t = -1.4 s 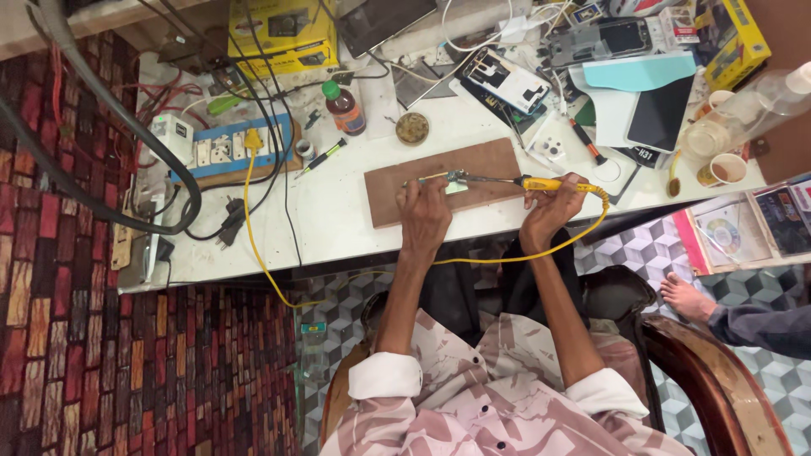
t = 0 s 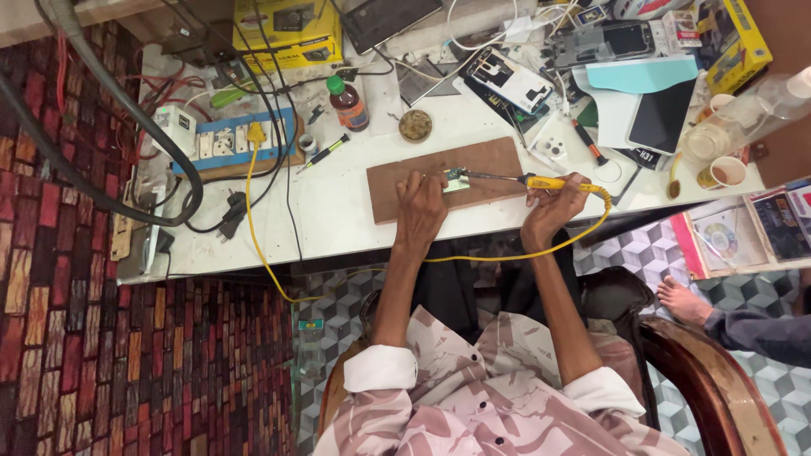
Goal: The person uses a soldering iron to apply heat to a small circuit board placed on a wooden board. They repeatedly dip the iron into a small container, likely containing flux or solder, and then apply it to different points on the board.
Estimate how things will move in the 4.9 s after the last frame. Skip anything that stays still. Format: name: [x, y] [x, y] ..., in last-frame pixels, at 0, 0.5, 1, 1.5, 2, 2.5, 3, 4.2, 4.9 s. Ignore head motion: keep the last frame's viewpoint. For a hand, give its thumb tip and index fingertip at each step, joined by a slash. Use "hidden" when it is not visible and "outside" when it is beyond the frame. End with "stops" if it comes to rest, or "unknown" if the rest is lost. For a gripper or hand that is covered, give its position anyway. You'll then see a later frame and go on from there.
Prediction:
yellow soldering iron: [539, 182] [534, 182] [532, 182] [529, 183] [540, 179] [533, 182] [530, 181] [516, 173] [504, 166]
right hand: [581, 176]/[565, 178] [576, 176]/[561, 177] [571, 177]/[560, 177] [566, 175]/[556, 172] [582, 177]/[569, 176] [574, 177]/[562, 177] [568, 176]/[559, 175] [549, 160]/[542, 164] [529, 152]/[528, 157]

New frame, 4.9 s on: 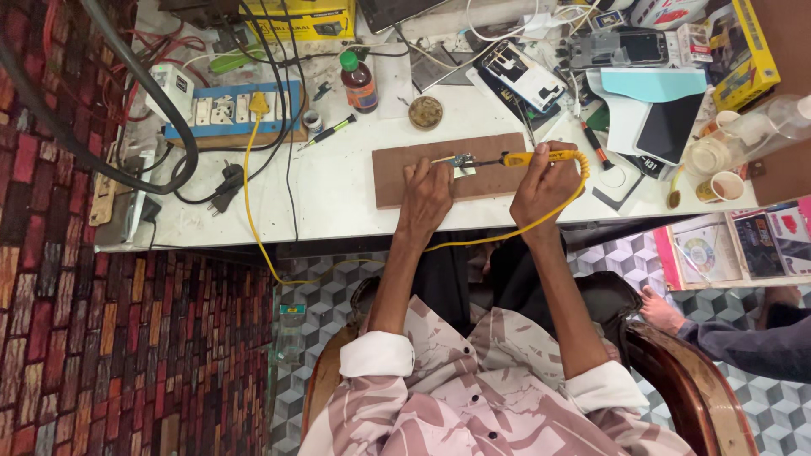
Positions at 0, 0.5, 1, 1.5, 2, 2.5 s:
yellow soldering iron: [517, 158] [511, 157] [512, 163] [505, 164] [500, 161] [492, 153]
thin metal tweezers: [441, 160] [441, 160] [441, 159] [387, 162] hidden hidden
left hand: [442, 176]/[449, 181] [443, 178]/[450, 180] [446, 172]/[448, 176] [397, 167]/[383, 157] [380, 187]/[371, 161] [477, 183]/[473, 143]
right hand: [544, 146]/[541, 152] [536, 143]/[534, 151] [531, 154]/[531, 161] [522, 156]/[521, 166] [517, 149]/[521, 161] [477, 158]/[491, 153]

